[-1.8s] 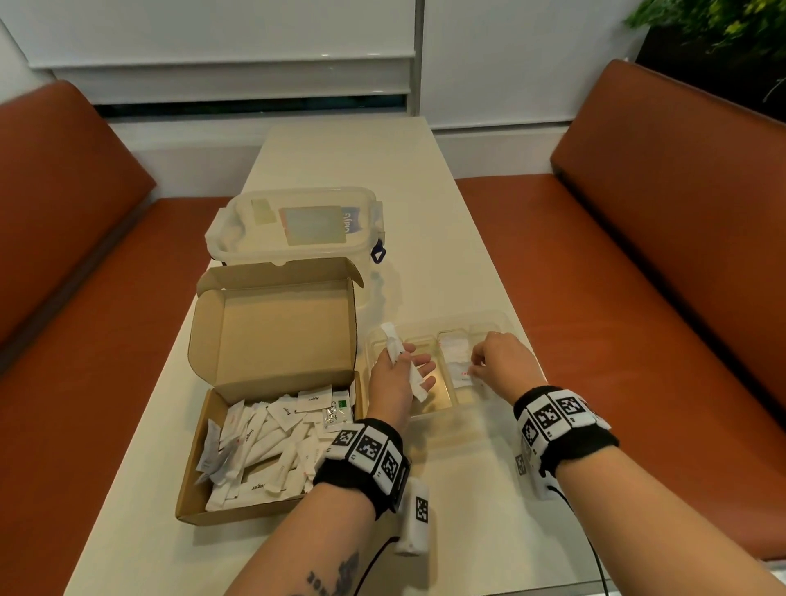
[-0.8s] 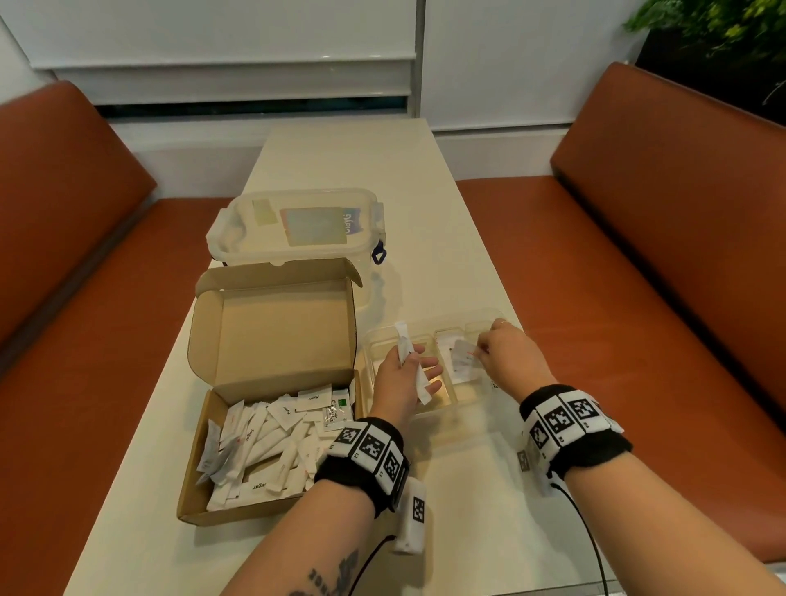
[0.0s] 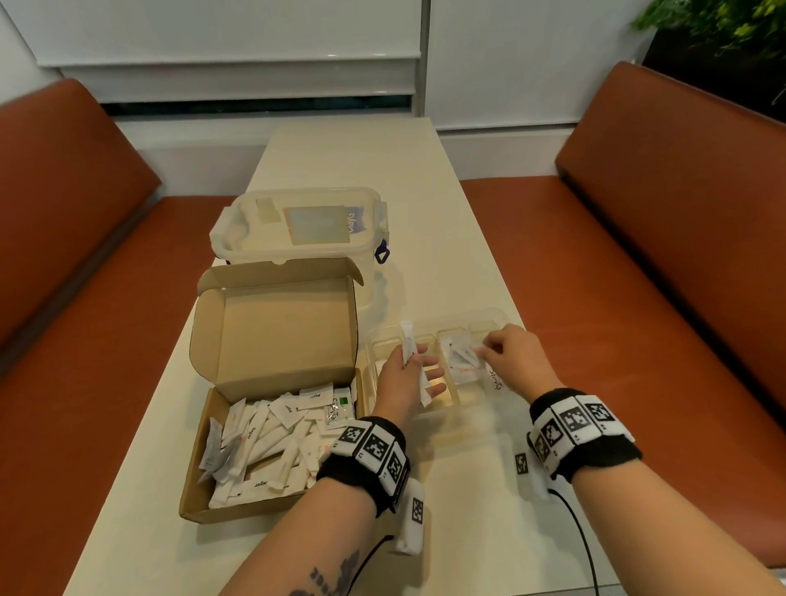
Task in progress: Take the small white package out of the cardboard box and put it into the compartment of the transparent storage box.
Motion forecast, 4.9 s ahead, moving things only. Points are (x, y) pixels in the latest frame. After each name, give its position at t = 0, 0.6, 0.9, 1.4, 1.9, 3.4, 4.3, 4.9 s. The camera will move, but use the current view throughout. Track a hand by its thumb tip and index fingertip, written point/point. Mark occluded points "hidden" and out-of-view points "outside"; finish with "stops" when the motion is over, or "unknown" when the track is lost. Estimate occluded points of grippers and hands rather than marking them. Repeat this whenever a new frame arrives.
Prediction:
long white stick packets: (414, 361) (416, 347) (406, 346) (405, 347) (405, 345) (373, 343) (377, 344) (403, 366)
small white sachet: (464, 356) (445, 353) (471, 347) (459, 364) (462, 368) hidden hidden hidden
small white pepper sachet: hidden (438, 353) (434, 353) (430, 353) (431, 354) (423, 360) stops
left hand: (418, 353)/(427, 348) (432, 354)/(434, 354) (421, 355)/(420, 358) (420, 356)/(420, 359) (419, 355)/(420, 359) (391, 350)/(391, 346) (394, 351)/(393, 346) (398, 344)/(417, 346)
right hand: (480, 344)/(488, 359) (454, 350)/(456, 353) (478, 345)/(481, 348) (472, 362)/(467, 355) (475, 367)/(475, 367) (431, 350)/(425, 345) (433, 360)/(430, 354) (403, 326)/(402, 345)

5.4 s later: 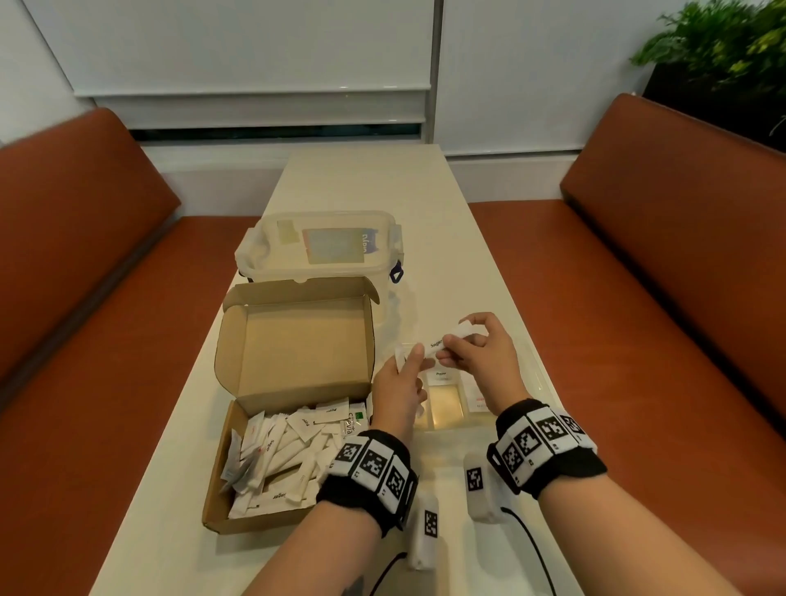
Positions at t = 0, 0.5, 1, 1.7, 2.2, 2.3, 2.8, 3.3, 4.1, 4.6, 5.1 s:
long white stick packets: (445, 342) (434, 374) (404, 401) (408, 400) (409, 381) (409, 377) (413, 368) (430, 348) (413, 393) stops
left hand: (416, 346)/(424, 353) (389, 346)/(405, 354) (374, 353)/(394, 357) (375, 353)/(396, 358) (385, 350)/(404, 351) (394, 345)/(411, 340) (404, 349)/(415, 355) (427, 347)/(420, 337) (384, 386)/(394, 360) (383, 399)/(397, 363) (383, 399)/(395, 365)
right hand: (446, 338)/(460, 325) (429, 369)/(437, 364) (418, 381)/(412, 382) (421, 380)/(410, 371) (419, 367)/(411, 364) (423, 359)/(409, 362) (411, 368)/(413, 365) (425, 353)/(429, 325) (423, 373)/(418, 374) (424, 380)/(421, 373) (426, 390)/(425, 383)

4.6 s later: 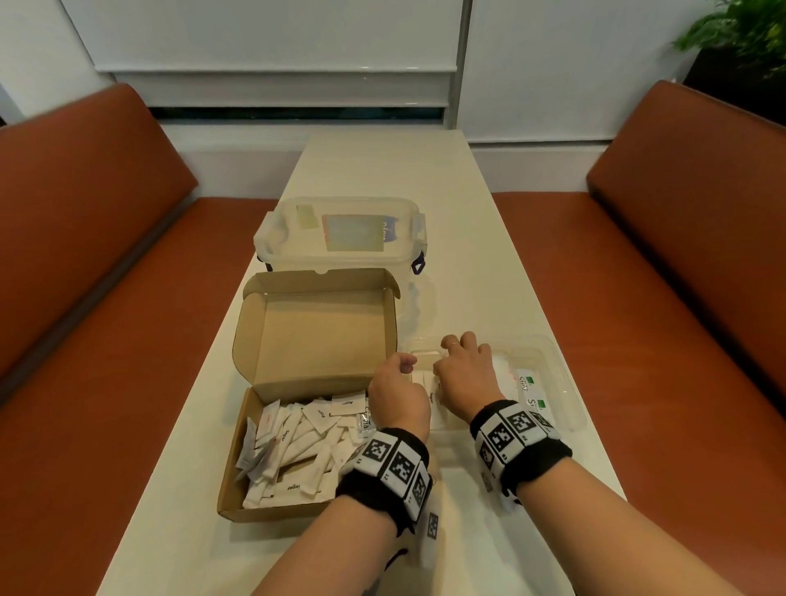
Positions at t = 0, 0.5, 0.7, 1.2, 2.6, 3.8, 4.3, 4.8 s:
bunch of small white sachets: hidden hidden hidden hidden (327, 432) (422, 366) (449, 363) (442, 366)
left hand: (401, 395)/(416, 358) (401, 395)/(415, 360) (402, 391)/(415, 361) (284, 391)/(275, 366) (286, 376)/(273, 350) (417, 361)/(421, 356) (451, 359)/(443, 350) (432, 362)/(433, 352)
right hand: (443, 377)/(440, 369) (445, 387)/(443, 379) (428, 384)/(431, 362) (325, 439)/(324, 424) (350, 418)/(347, 418) (431, 369)/(447, 364) (458, 385)/(479, 372) (464, 381)/(471, 370)

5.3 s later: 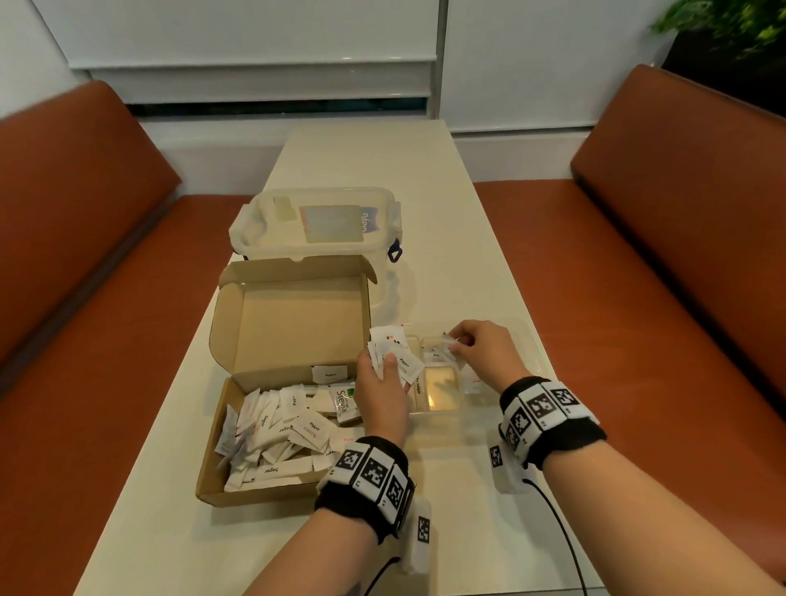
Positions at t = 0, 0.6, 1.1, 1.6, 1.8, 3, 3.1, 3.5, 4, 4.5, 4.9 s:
bunch of small white sachets: (393, 351) (398, 353) (397, 355) (398, 351) (396, 344) (395, 348) (396, 348) (397, 348) (397, 342) (408, 340) (420, 343)
small white pepper sachet: (445, 347) (434, 361) (432, 359) (431, 361) hidden hidden hidden hidden hidden hidden hidden
left hand: (386, 351)/(386, 345) (388, 354)/(387, 350) (388, 354)/(387, 347) (388, 353)/(385, 345) (389, 343)/(385, 336) (386, 346)/(387, 339) (388, 346)/(388, 338) (389, 347)/(388, 337) (395, 348)/(397, 338) (407, 343)/(416, 338) (421, 361)/(426, 336)
right hand: (455, 341)/(449, 336) (446, 349)/(434, 345) (449, 351)/(440, 354) (422, 340)/(426, 342) (405, 359)/(416, 352) (442, 356)/(443, 346) (440, 356)/(443, 347) (431, 350)/(441, 344) (398, 363)/(414, 348) (418, 355)/(426, 346) (428, 333)/(437, 335)

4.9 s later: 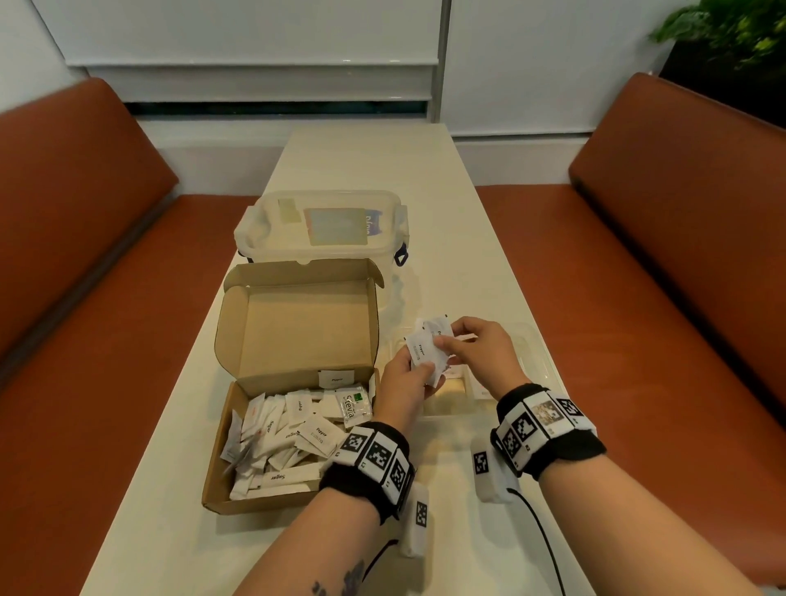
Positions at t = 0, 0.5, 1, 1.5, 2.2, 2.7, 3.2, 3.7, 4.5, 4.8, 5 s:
bunch of small white sachets: (427, 348) (404, 346) (405, 348) (406, 349) (417, 351) (422, 353) (426, 359) (423, 358) (415, 356) stops
small white pepper sachet: (440, 329) (453, 337) (441, 365) (442, 368) (445, 367) hidden hidden hidden hidden hidden hidden
left hand: (429, 366)/(434, 341) (405, 349)/(402, 338) (406, 347)/(403, 338) (406, 349)/(403, 339) (419, 353)/(420, 342) (431, 353)/(426, 351) (428, 353)/(423, 344) (419, 352)/(416, 343) (410, 349)/(406, 340) stops
right hand: (436, 338)/(444, 340) (461, 332)/(461, 346) (447, 355)/(442, 357) (450, 364)/(445, 354) (436, 331)/(438, 339) (423, 347)/(429, 346) (428, 349)/(430, 348) (447, 328)/(443, 327) (453, 365)/(440, 361) (453, 362)/(444, 355) (451, 354)/(445, 349)

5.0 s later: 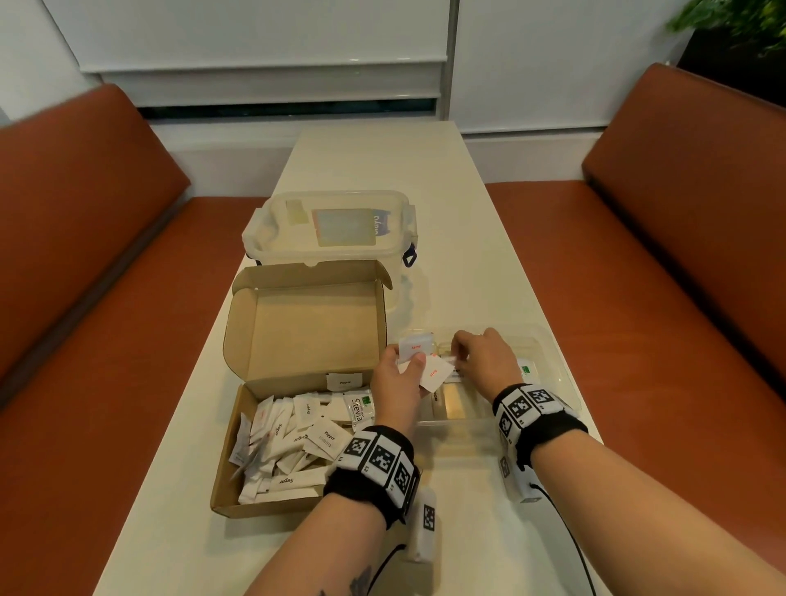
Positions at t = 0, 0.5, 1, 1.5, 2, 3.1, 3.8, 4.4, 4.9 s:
bunch of small white sachets: (424, 361) (426, 361) (434, 365) (442, 364) (447, 368) (440, 369) (441, 367) (450, 362) (453, 371)
small white salt sachet: hidden hidden hidden (453, 367) (475, 347) (492, 387) (490, 381) (490, 388) hidden
left hand: (420, 352)/(417, 342) (422, 353)/(419, 344) (432, 353)/(433, 352) (425, 342)/(430, 340) (436, 367)/(454, 357) (433, 378)/(447, 358) (438, 382)/(451, 351) (447, 370)/(454, 350) (447, 361)/(454, 353)
right hand: (462, 356)/(455, 352) (461, 359)/(454, 359) (426, 346)/(424, 343) (448, 361)/(449, 363) (475, 348)/(478, 345) (498, 377)/(500, 381) (508, 376)/(499, 378) (462, 357)/(471, 356) (465, 358)/(460, 358)

